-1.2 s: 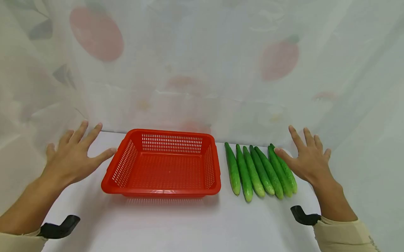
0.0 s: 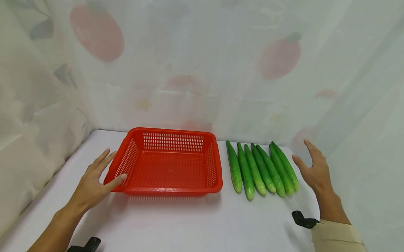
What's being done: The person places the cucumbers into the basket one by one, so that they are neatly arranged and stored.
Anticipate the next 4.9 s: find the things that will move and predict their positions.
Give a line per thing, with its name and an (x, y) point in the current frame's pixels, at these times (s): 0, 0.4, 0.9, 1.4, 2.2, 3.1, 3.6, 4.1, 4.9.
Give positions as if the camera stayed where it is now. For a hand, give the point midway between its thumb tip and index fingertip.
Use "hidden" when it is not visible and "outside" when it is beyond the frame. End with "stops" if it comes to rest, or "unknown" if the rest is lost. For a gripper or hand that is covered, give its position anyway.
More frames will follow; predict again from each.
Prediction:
green cucumber: (287, 166) (287, 166) (287, 166) (287, 166) (286, 164) (296, 166) (300, 162) (293, 153) (273, 147)
left hand: (114, 164) (116, 169) (117, 174) stops
right hand: (298, 149) (300, 154) (299, 161) (294, 169) (292, 175) (310, 177) (313, 173) (311, 166) (296, 159)

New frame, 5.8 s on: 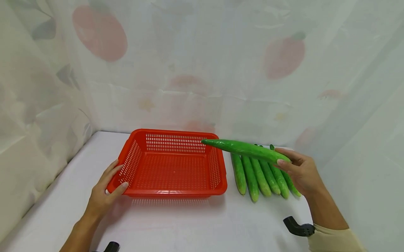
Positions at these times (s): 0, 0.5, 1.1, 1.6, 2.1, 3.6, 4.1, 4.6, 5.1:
green cucumber: (246, 149) (230, 155) (209, 162) (197, 166) (185, 173) (177, 182) (176, 183) (176, 184) (175, 186)
right hand: (274, 157) (256, 159) (233, 163) (217, 165) (204, 170) (185, 180) stops

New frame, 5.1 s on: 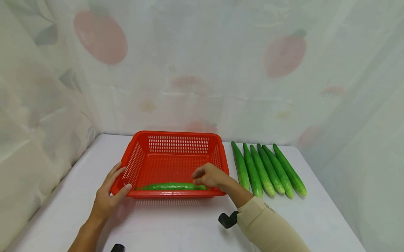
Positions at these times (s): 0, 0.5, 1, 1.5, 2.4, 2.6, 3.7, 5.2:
right hand: (187, 181) (188, 172) (202, 162) (212, 163) (238, 162) (245, 160) (284, 159) (303, 169)

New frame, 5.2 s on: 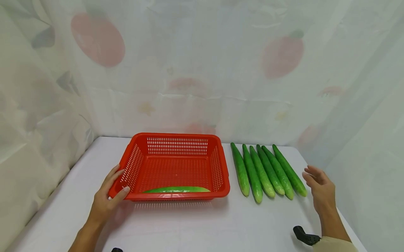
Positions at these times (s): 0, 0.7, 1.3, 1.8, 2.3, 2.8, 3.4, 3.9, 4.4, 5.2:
green cucumber: (289, 170) (289, 170) (289, 170) (291, 171) (295, 170) (295, 165) (287, 157) (276, 154) (255, 152) (228, 153)
right hand: (302, 169) (298, 176) (294, 179) (302, 180) (307, 179) (310, 176) (303, 167) (291, 163) (274, 159) (248, 157)

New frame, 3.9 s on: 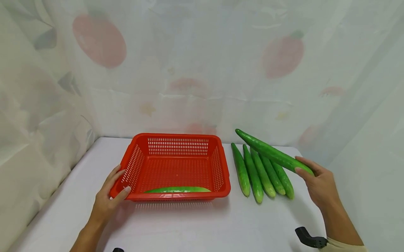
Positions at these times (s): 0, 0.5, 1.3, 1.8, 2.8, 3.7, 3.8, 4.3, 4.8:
green cucumber: (275, 154) (255, 152) (228, 153) (211, 156) (185, 168) (174, 179) stops
right hand: (292, 163) (275, 159) (249, 157) (230, 159) (202, 166) (187, 173) stops

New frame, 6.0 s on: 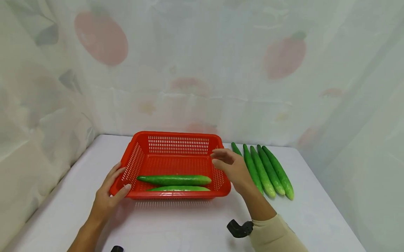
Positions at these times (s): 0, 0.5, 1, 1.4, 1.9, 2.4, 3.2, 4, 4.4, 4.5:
right hand: (209, 157) (230, 154) (251, 154) (265, 156) (275, 159) (285, 163) (290, 169) (285, 176) (284, 179) (283, 179)

